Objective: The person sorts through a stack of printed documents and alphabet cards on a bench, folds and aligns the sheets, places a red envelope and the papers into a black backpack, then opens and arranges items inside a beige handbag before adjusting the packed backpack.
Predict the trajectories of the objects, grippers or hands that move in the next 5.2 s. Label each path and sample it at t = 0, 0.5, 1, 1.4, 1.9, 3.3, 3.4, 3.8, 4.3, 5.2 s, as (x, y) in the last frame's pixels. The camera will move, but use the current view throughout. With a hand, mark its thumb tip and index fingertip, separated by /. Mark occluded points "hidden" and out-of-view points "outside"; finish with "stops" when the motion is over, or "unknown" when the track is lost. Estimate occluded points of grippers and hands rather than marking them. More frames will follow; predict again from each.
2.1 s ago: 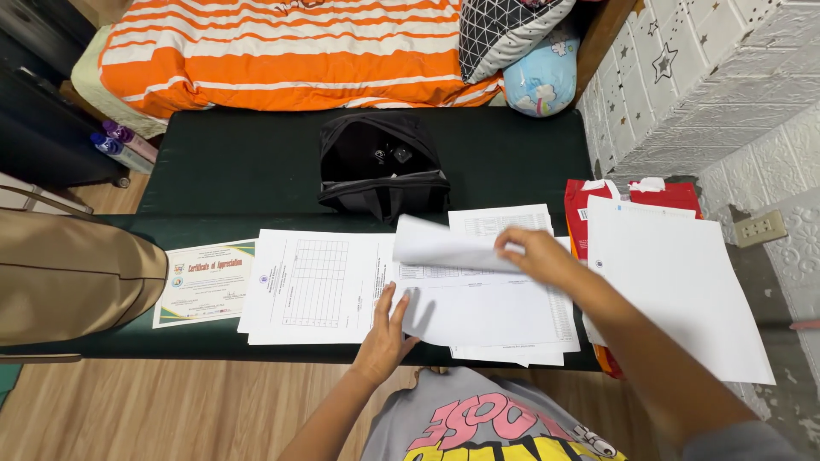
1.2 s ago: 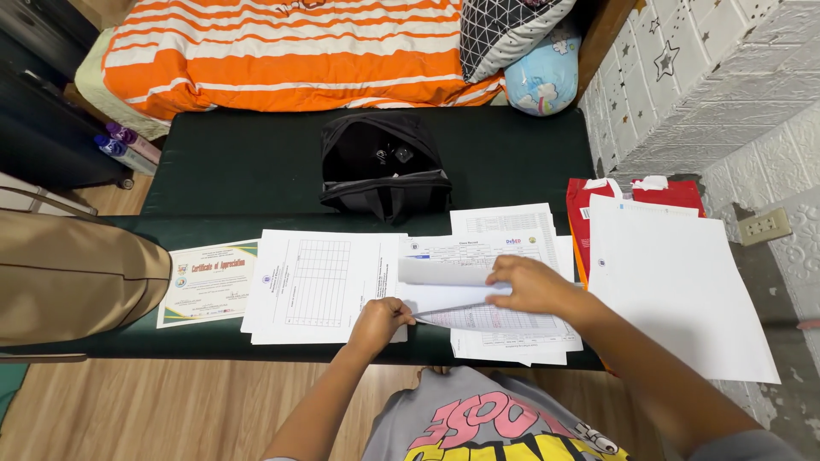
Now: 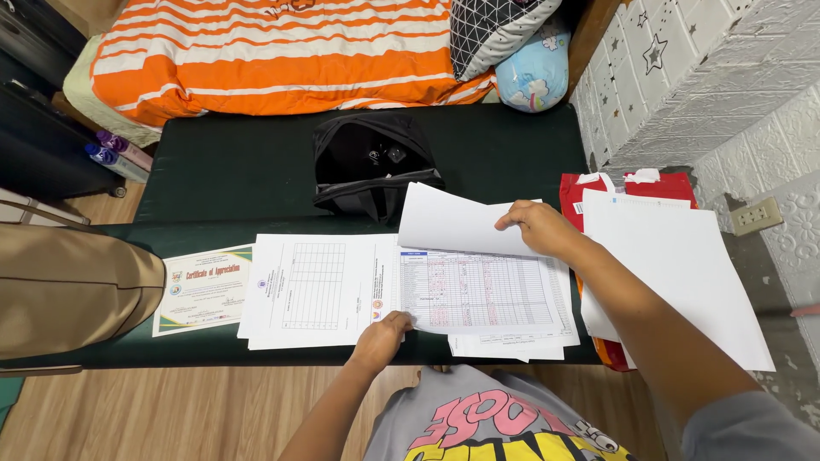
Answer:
left hand: (402, 330)/(406, 325) (408, 317)/(402, 318) (408, 339)/(411, 310) (404, 327)/(409, 317) (409, 319)/(403, 320) (411, 325)/(408, 323) (412, 314)/(410, 314) (419, 308)/(396, 289) (421, 339)/(423, 322) (431, 343)/(422, 307)
right hand: (522, 224)/(498, 227) (492, 317)/(490, 296) (508, 228)/(512, 224) (522, 202)/(517, 205) (498, 266)/(496, 258) (523, 215)/(503, 218) (515, 237)/(497, 236) (501, 257)/(498, 251) (526, 197)/(527, 197) (499, 234)/(500, 227)

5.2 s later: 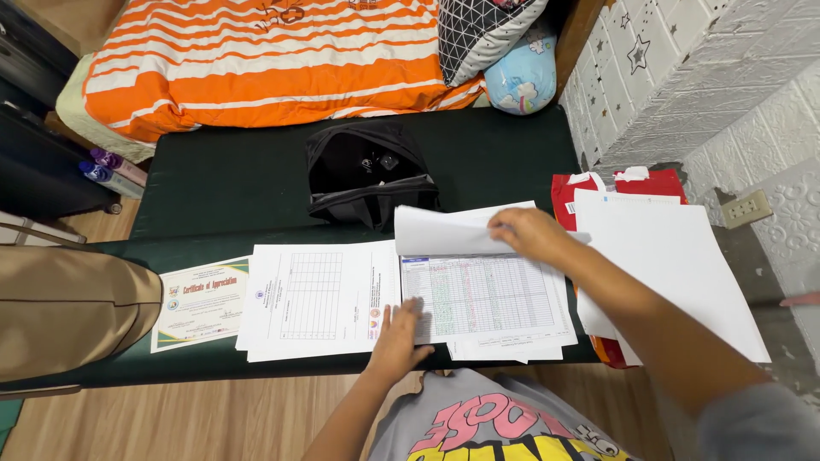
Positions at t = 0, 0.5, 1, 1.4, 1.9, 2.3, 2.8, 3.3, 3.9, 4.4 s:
set of table forms with red entries: (477, 279) (481, 272) (482, 282) (487, 276) (483, 267) (483, 271) (479, 276) (489, 240) (301, 263) (301, 276)
left hand: (429, 347)/(420, 311) (416, 336)/(423, 329) (407, 297)/(409, 291) (432, 347)/(424, 316) (417, 331)/(426, 324) (421, 310)/(423, 303) (407, 278)/(400, 282) (390, 284)/(393, 275) (244, 280)/(235, 280) (270, 303)/(244, 308)
right hand: (495, 236)/(495, 229) (506, 202)/(510, 199) (493, 284)/(488, 268) (496, 222)/(496, 213) (499, 213)/(499, 206) (498, 253)/(487, 256) (501, 329)/(495, 311) (548, 274)/(544, 276) (383, 286)/(386, 273) (391, 295)/(396, 274)

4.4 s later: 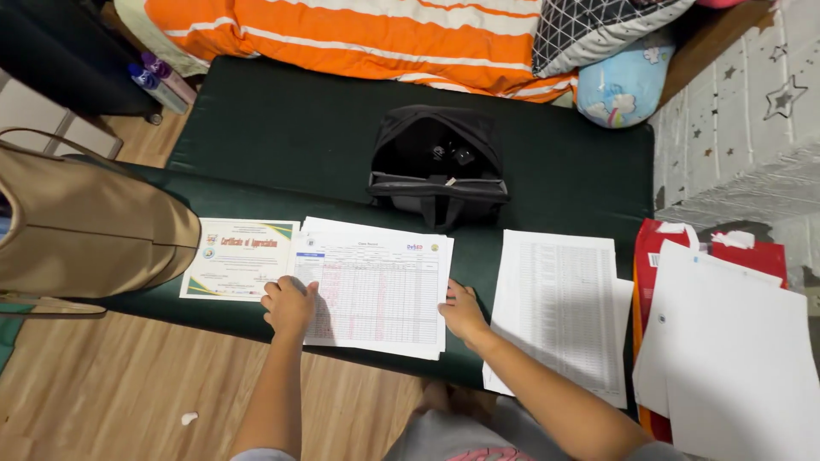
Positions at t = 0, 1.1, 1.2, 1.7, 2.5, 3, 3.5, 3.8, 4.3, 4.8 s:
set of table forms with red entries: (372, 288) (583, 460) (583, 460) (583, 460) (583, 460) (583, 460) (583, 460) hidden hidden hidden
sheets with dense gray tables: (557, 314) (560, 306) (579, 263) (583, 301) (717, 293) (545, 329) (364, 306) (369, 299) stops
small white paper sheets: (623, 314) (623, 314) (623, 314) (623, 314) (623, 314) (623, 314) (582, 340) (564, 329) (614, 312) (591, 314)
left hand: (314, 283)/(287, 281) (530, 260)/(550, 245) (532, 238)/(540, 196) (503, 308)/(496, 316) (486, 328)/(481, 328) (489, 328)/(481, 324) (370, 354)/(377, 354) (386, 333)/(390, 335) (530, 329)/(500, 311) (528, 371)/(511, 320)
right hand: (440, 304)/(447, 281) (588, 284)/(581, 275) (614, 268)/(616, 258) (608, 336)/(608, 327) (716, 343)/(714, 356) (575, 346)/(592, 345) (587, 356)/(623, 366) (571, 344)/(585, 345) (644, 306)/(628, 308) (613, 317)/(646, 300)

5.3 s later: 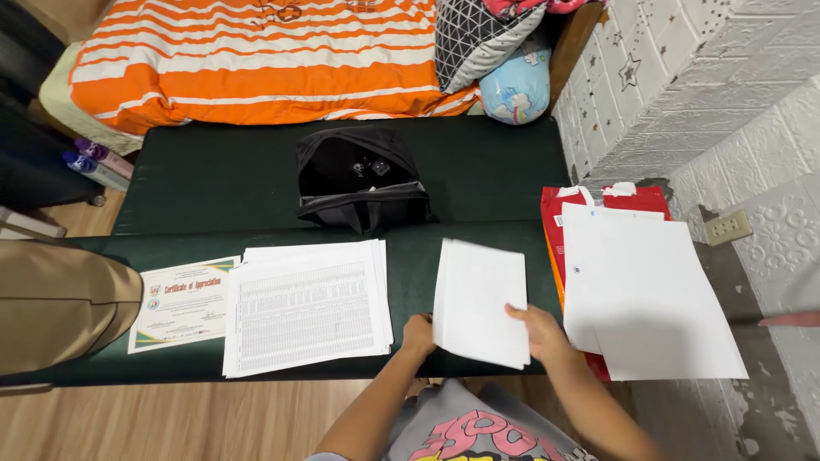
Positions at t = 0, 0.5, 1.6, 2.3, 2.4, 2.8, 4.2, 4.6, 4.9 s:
stack of printed forms: (379, 289) (379, 289) (292, 312) (407, 241) (411, 232) (323, 283) (363, 278) stops
small white paper sheets: (482, 303) (400, 278) (284, 315) (407, 247) (414, 244) (338, 301) (351, 292) stops
large blank white sheets: (651, 297) (651, 297) (651, 297) (651, 297) (651, 297) (651, 297) (480, 268) (483, 280) (461, 232)
printed documents with blue stripe: (607, 211) (607, 211) (607, 211) (607, 211) (607, 211) (607, 211) (607, 211) (621, 273) (616, 259)
left hand: (442, 321)/(436, 320) (409, 313)/(400, 298) (310, 343)/(309, 343) (390, 264)/(381, 247) (390, 262)/(380, 249) (324, 324)/(314, 310) (451, 289)/(433, 264) (447, 291)/(438, 274) (409, 260)/(407, 250)
right hand: (507, 307)/(500, 305) (460, 289)/(444, 284) (352, 314)/(363, 283) (442, 267)/(450, 249) (445, 267)/(455, 251) (422, 276)/(439, 255) (570, 330)/(578, 350) (643, 296)/(684, 288) (635, 277)/(646, 270)

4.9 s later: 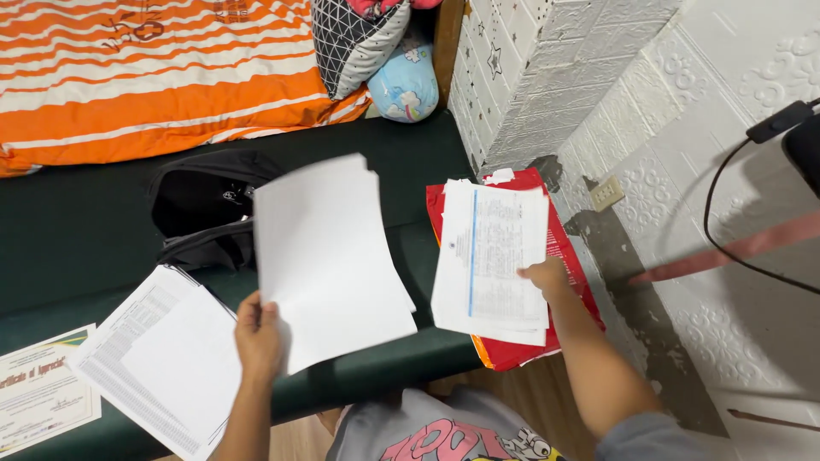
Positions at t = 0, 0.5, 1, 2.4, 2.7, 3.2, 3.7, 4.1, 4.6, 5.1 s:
large blank white sheets: (331, 262) (312, 232) (460, 248) (571, 268) (498, 316) (586, 277) (556, 266) (512, 284) (559, 241) (509, 249)
printed documents with blue stripe: (492, 260) (373, 350) (378, 358) stops
red copy paper package: (559, 256) (559, 256) (559, 256) (512, 284) (418, 274) (392, 267) (393, 268) (385, 270) (400, 265) (392, 272)
left hand: (271, 304)/(271, 293) (270, 293)/(268, 279) (411, 267)/(403, 262) (472, 281)/(459, 282) (400, 250)/(396, 241) (449, 292)/(429, 250) (442, 368)/(447, 349) (408, 265)/(412, 246) (403, 272)/(417, 246) (394, 228)/(399, 221)
right hand: (514, 273)/(526, 264) (398, 286)/(405, 277) (504, 249)/(507, 231) (574, 291)/(574, 289) (511, 339)/(507, 335) (602, 290)/(610, 281) (574, 292)/(570, 275) (536, 322)/(535, 313) (576, 279)/(574, 273) (516, 289)/(516, 280)

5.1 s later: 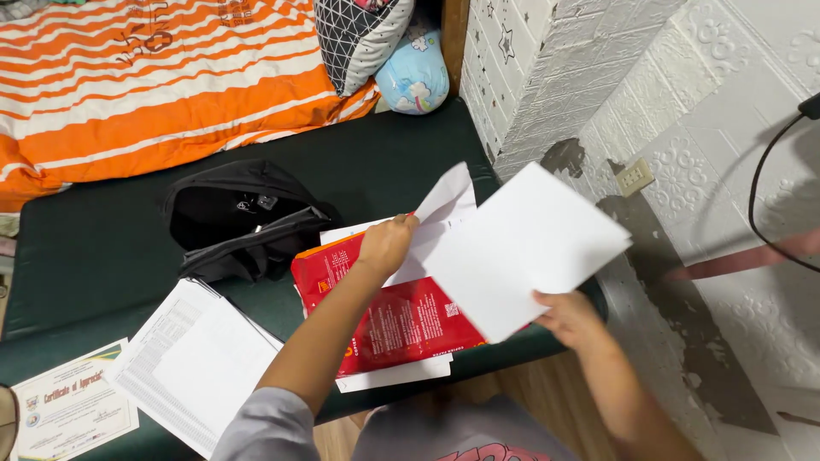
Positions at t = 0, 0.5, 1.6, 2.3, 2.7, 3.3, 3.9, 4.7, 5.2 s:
large blank white sheets: (525, 250) (503, 221) (496, 250) (450, 262) hidden hidden hidden hidden hidden
red copy paper package: (400, 297) (409, 285) (406, 292) (407, 286) (409, 299) (400, 233) (337, 263) (285, 115) (213, 181)
left hand: (404, 235)/(408, 227) (408, 291)/(389, 282) (402, 308)/(396, 306) (394, 270)/(383, 249) (394, 253)/(379, 244) (347, 258)/(342, 240) (312, 265)/(285, 237) (264, 280)/(249, 250) (254, 247)/(242, 223)
right hand: (534, 291)/(534, 280) (480, 240)/(468, 232) (535, 234)/(557, 230) (540, 250)/(535, 280) (468, 343)/(458, 339) (450, 229)/(453, 204) (376, 230)/(348, 118) (346, 90)/(324, 44) (258, 157)/(233, 140)

